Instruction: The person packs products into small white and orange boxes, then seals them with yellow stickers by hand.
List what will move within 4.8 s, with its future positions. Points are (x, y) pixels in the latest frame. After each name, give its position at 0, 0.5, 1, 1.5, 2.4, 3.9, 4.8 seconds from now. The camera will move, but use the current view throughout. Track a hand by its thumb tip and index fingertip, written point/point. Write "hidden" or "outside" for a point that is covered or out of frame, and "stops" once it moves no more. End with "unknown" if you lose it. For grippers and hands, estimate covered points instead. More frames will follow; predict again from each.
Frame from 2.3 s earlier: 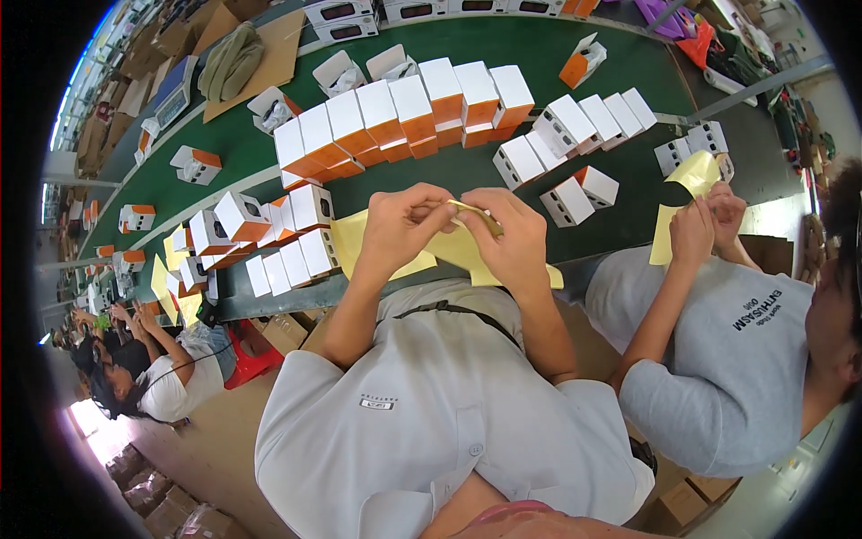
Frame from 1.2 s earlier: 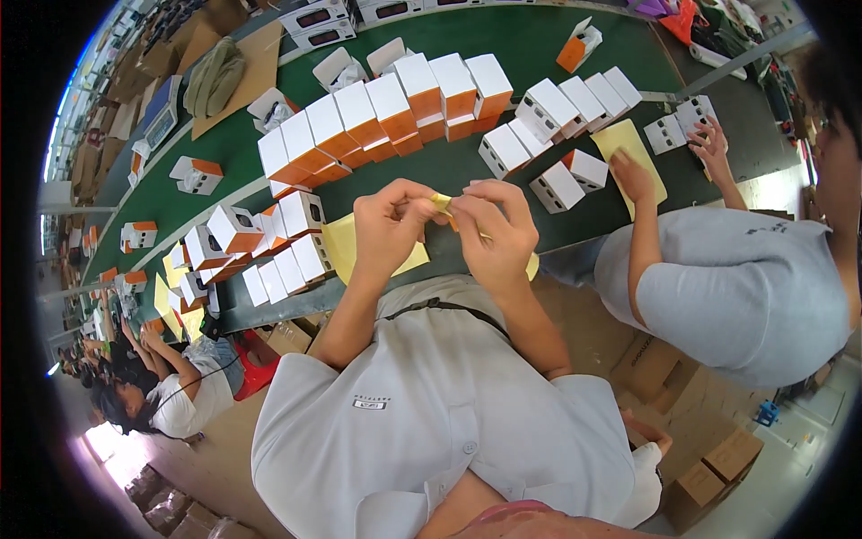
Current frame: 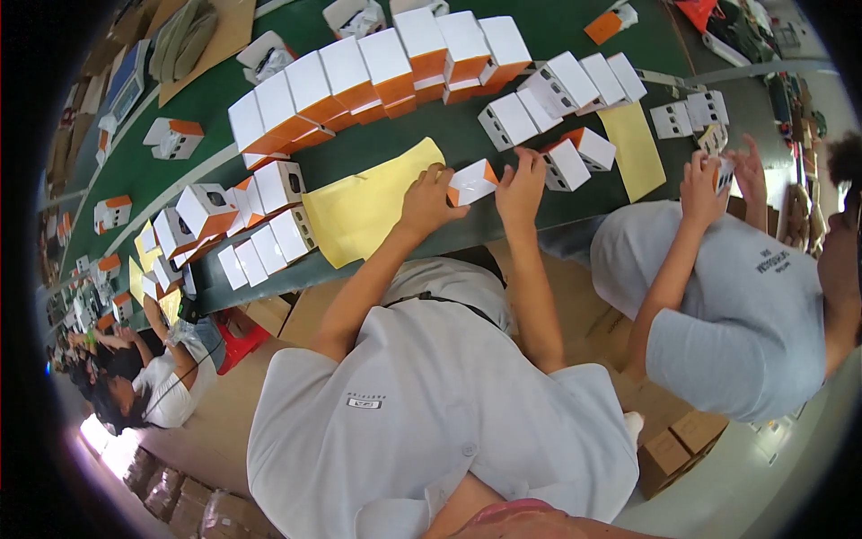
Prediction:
yellow sticker sheet: (377, 202) (377, 202) (377, 202) (377, 202) (361, 255) (411, 212) (443, 176)
small white and orange box: (473, 182) (469, 185) (464, 183) (423, 183) (231, 275) (219, 275) (219, 275)
left hand: (464, 209)/(450, 172) (467, 210)/(453, 172) (459, 207)/(445, 173) (415, 195)/(415, 193) (352, 278)/(352, 267) (373, 238)/(355, 194) (406, 207)/(413, 183)
right hand: (499, 169)/(515, 145) (471, 180)/(487, 160) (473, 166)/(479, 163) (458, 185)/(451, 161) (244, 243)/(231, 251) (463, 179)/(474, 150) (428, 208)/(431, 196)

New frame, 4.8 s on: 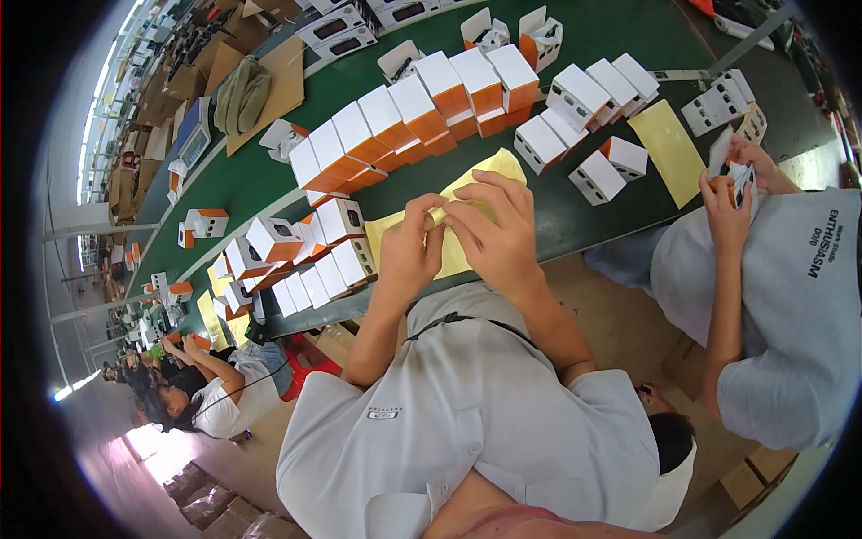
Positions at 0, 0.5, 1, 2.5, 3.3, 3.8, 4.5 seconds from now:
yellow sticker sheet: (471, 195) (487, 185) (456, 212) (413, 258) stops
small white and orange box: (416, 106) (416, 106) (416, 106) (416, 106) (459, 176) (480, 190) (486, 192)
left hand: (438, 224)/(439, 200) (453, 226)/(455, 204) (448, 221)/(453, 208) (383, 204)/(389, 187) (479, 193)/(441, 156) (486, 216)/(452, 188) (496, 214)/(483, 187)
right hand: (453, 220)/(451, 207) (469, 216)/(474, 211) (472, 215)/(471, 208) (531, 166)/(563, 129) (467, 223)/(509, 169) (513, 182)/(529, 155) (515, 195)/(513, 196)

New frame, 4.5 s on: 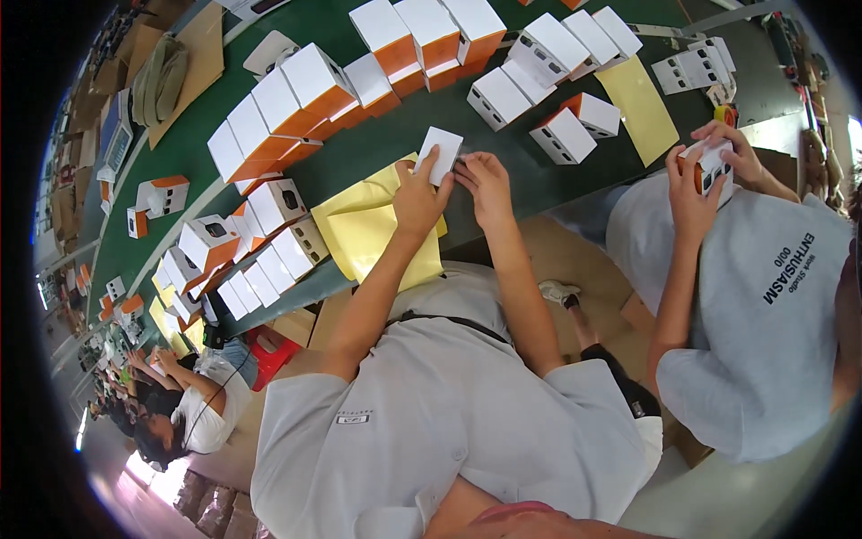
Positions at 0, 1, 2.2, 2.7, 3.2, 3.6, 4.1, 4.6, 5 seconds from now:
yellow sticker sheet: (377, 243) (377, 243) (377, 243) (377, 243) (377, 243) (382, 173) (444, 220) (486, 207) (473, 180)
small white and orange box: (438, 155) (440, 155) (448, 143) (415, 159) (478, 187) (489, 215) stops
left hand: (450, 178)/(434, 149) (452, 177)/(438, 148) (457, 169)/(444, 140) (381, 158)/(394, 149) (370, 162)/(385, 151) (361, 139)/(372, 127) (411, 223)/(431, 163) (462, 201)/(475, 152) (456, 183)/(450, 137)
right hand: (471, 157)/(469, 156) (456, 157)/(456, 163) (470, 152)/(489, 137) (465, 162)/(458, 131) (491, 176)/(506, 167) (396, 229)/(397, 218) (519, 180)/(511, 180) (535, 173)/(526, 162) (486, 205)/(509, 162)

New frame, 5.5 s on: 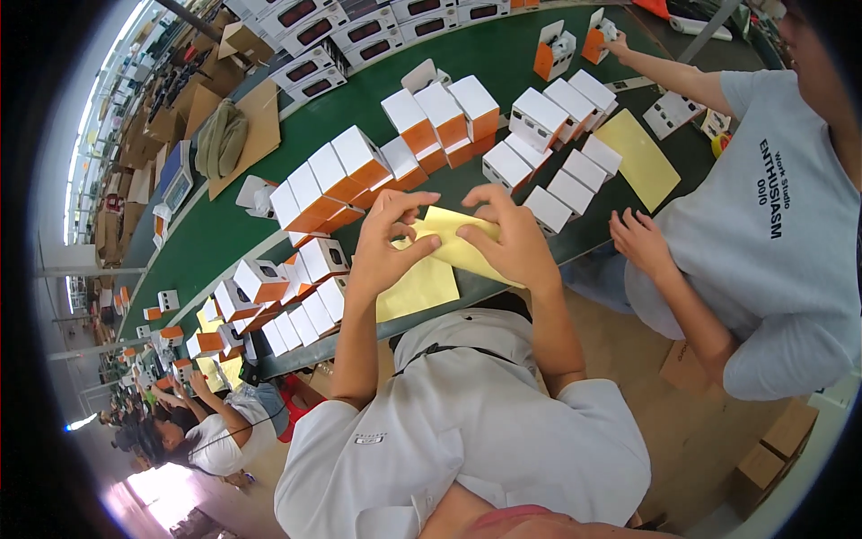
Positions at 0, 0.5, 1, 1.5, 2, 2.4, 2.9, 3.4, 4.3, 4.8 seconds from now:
yellow sticker sheet: (458, 245) (461, 266) (455, 272) (461, 281) (455, 280) (458, 283) (429, 286) (423, 305) stops
left hand: (434, 239)/(429, 200) (433, 233)/(438, 216) (438, 238)/(437, 234) (439, 245)/(433, 241) (434, 248)/(431, 241) (426, 246)/(422, 242) (403, 236)/(391, 238) (500, 279)/(470, 240) (503, 278)/(474, 256) (505, 276)/(475, 259)
right hand: (461, 232)/(466, 212) (455, 231)/(461, 222) (454, 237)/(456, 229) (460, 246)/(462, 239) (455, 244)/(452, 237) (464, 248)/(463, 239) (500, 236)/(504, 230) (496, 245)/(500, 244) (504, 249)/(506, 234) (500, 250)/(508, 235)

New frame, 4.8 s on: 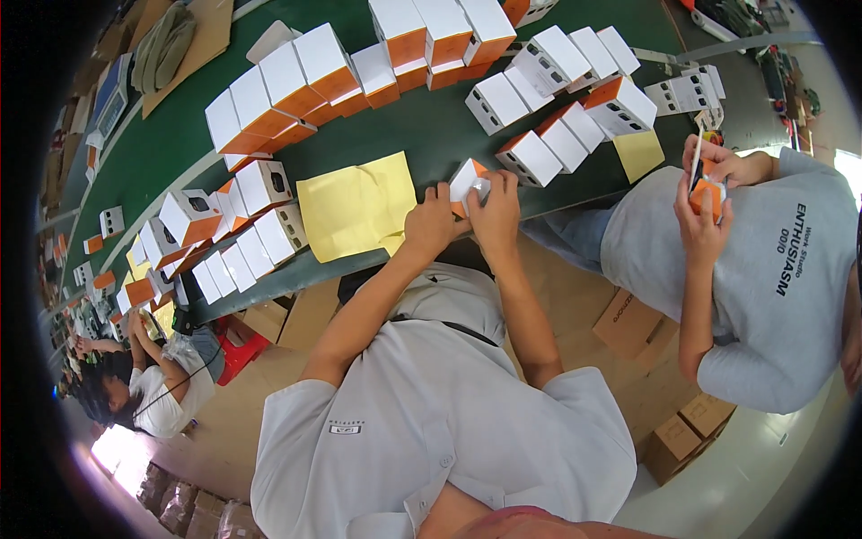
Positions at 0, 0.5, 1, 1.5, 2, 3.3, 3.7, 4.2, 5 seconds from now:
small white and orange box: (470, 186) (464, 178) (470, 169) (465, 168) (455, 172) (455, 183) stops
left hand: (472, 219)/(441, 195) (468, 216)/(458, 206) (461, 184)/(461, 143) (466, 181)/(459, 140) (465, 189)/(459, 160) (461, 199)/(461, 162) (458, 198)/(460, 161) (455, 197)/(458, 158) (443, 194)/(451, 156)
right hand: (474, 191)/(486, 176) (482, 187)/(476, 170) (488, 169)/(480, 154) (477, 160)/(478, 155) (475, 180)/(475, 173) (469, 176)/(472, 169) (466, 180)/(470, 167) (465, 172)/(478, 154) (456, 159)/(468, 156)

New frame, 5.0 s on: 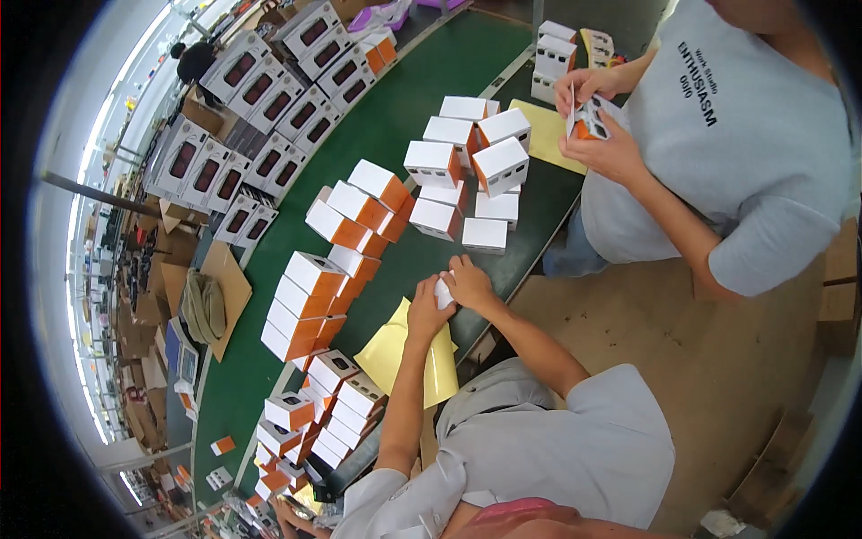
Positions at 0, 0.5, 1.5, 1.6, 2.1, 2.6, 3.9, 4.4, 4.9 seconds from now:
yellow sticker sheet: (436, 371) (436, 371) (382, 498) (387, 493) (447, 483) (451, 480) (380, 377) (369, 377) (395, 398)
small white and orange box: (443, 292) (427, 340) (309, 464) (306, 465) (302, 473) (338, 454) (308, 467) stops
left hand: (453, 304)/(437, 276) (435, 349)/(402, 314) (333, 511)/(326, 505) (335, 501)/(329, 495) (382, 467)/(384, 466) (392, 476)/(395, 476) (336, 382)/(331, 377) (350, 392)/(342, 380) (359, 395)/(355, 393)
right hand: (443, 275)/(452, 266) (453, 308)/(446, 286) (329, 452)/(322, 465) (329, 448)/(319, 462) (329, 490)/(325, 497) (367, 467)/(363, 472) (371, 358)/(361, 343) (367, 376)/(360, 366) (370, 387)/(362, 378)

